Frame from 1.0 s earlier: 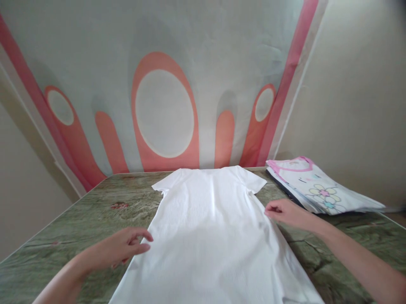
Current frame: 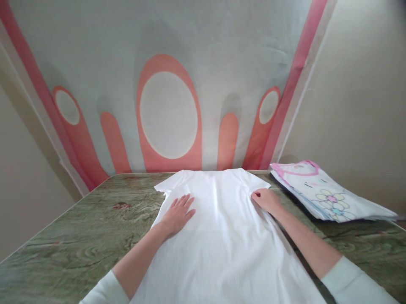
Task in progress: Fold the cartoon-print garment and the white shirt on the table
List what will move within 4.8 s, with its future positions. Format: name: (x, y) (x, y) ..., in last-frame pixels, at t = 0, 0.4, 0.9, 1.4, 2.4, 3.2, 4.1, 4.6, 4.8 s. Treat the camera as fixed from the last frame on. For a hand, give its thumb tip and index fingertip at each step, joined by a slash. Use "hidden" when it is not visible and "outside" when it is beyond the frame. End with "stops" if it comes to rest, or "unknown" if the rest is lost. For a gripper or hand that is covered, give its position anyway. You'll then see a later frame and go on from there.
right hand: (253, 195)/(255, 200) (253, 190)/(255, 196) (252, 189)/(257, 198) (262, 187)/(267, 195) (276, 216)/(278, 221) (267, 207)/(274, 213) (270, 195)/(274, 196) (262, 181)/(261, 180) (266, 173)/(261, 170)

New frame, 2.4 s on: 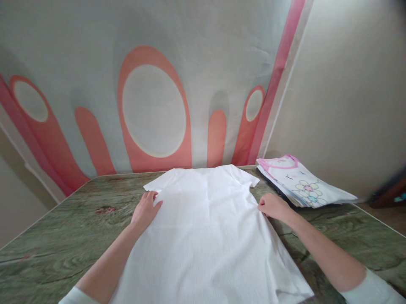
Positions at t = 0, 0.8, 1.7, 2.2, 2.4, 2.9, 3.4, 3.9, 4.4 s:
white T-shirt: (206, 218) (207, 216) (209, 216) (208, 209) (208, 209) (206, 210) (206, 208) (205, 205) (204, 205)
left hand: (160, 201)/(158, 195) (160, 199)/(159, 193) (159, 209)/(160, 200) (161, 183)/(158, 183) (159, 172)/(157, 173) (209, 192)/(209, 186) (249, 184)/(245, 178) (240, 174)/(238, 176) (242, 174)/(240, 177)
right hand: (262, 208)/(264, 213) (254, 200)/(260, 205) (257, 189)/(260, 190) (250, 177)/(249, 175) (253, 169)/(249, 166) (243, 190)/(246, 187) (261, 208)/(261, 207) (286, 261)/(278, 249) (294, 260)/(285, 256)

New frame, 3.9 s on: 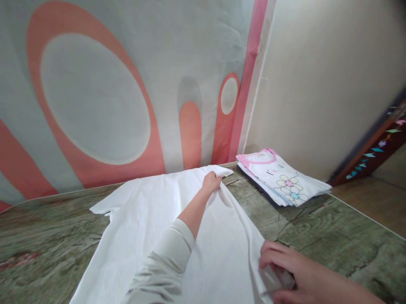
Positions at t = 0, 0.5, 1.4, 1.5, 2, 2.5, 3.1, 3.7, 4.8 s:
white T-shirt: (176, 226) (176, 226) (173, 227) (173, 227) (177, 223) (175, 221) (180, 226) (179, 224) (194, 224)
left hand: (220, 176)/(217, 179) (221, 177)/(220, 180) (223, 178)/(221, 181) (223, 178)/(221, 181) (224, 175)/(224, 178) (228, 188)/(233, 184) (265, 251)/(260, 223) (274, 269)/(266, 234) (191, 207)/(189, 195)
right hand: (279, 296)/(268, 279) (288, 289)/(276, 286) (289, 281)/(280, 283) (291, 275)/(283, 278) (319, 276)/(307, 275) (320, 298)/outside (249, 229)/(239, 226) (224, 189)/(223, 182) (216, 189)/(220, 178)

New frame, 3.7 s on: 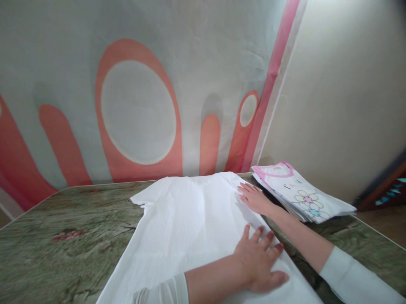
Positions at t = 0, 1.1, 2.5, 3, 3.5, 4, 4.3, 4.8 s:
white T-shirt: (198, 223) (210, 226) (199, 232) (202, 227) (193, 225) (195, 221) stops
left hand: (294, 279)/(285, 245) (209, 208)/(207, 198) (138, 204)/(129, 206) (127, 205)/(126, 200) (125, 202)/(131, 194) (185, 194)/(182, 186) (185, 194)/(181, 185) (174, 193)/(169, 188)
right hand: (241, 196)/(239, 189) (231, 195)/(236, 186) (172, 226)/(172, 210) unknown

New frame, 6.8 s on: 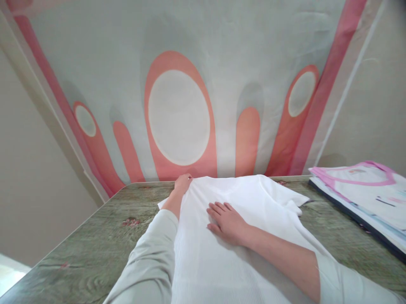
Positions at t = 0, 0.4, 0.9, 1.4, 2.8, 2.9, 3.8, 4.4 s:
white T-shirt: (235, 230) (237, 232) (237, 237) (242, 244) (255, 278) (256, 285) (255, 274) (243, 204)
left hand: (193, 179)/(192, 177) (216, 197)/(218, 192) (224, 214)/(223, 201) (242, 234)/(242, 218) outside outside outside/(215, 265) (214, 224)/(212, 207)
right hand: (209, 225)/(208, 210) (223, 208)/(215, 203) (251, 196)/(252, 188) (291, 226)/(290, 211) outside/(311, 265) outside/(323, 288) (320, 303)/(299, 257) (288, 215)/(282, 205)

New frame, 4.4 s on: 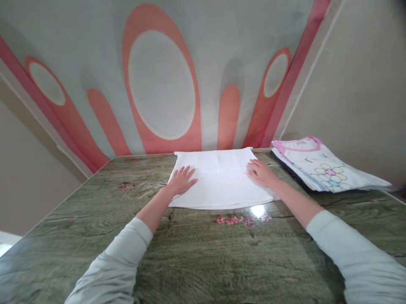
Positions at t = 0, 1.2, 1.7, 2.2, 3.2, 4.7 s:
left hand: (196, 181)/(195, 171) (185, 207)/(189, 207) (183, 209)/(186, 208) (182, 212)/(186, 213) (229, 208)/(227, 210) (237, 217)/(238, 211)
right hand: (249, 172)/(247, 167) (260, 202)/(257, 204) (264, 201)/(261, 202) (266, 206)/(262, 208) (263, 206)/(256, 207) (296, 197)/(287, 196)

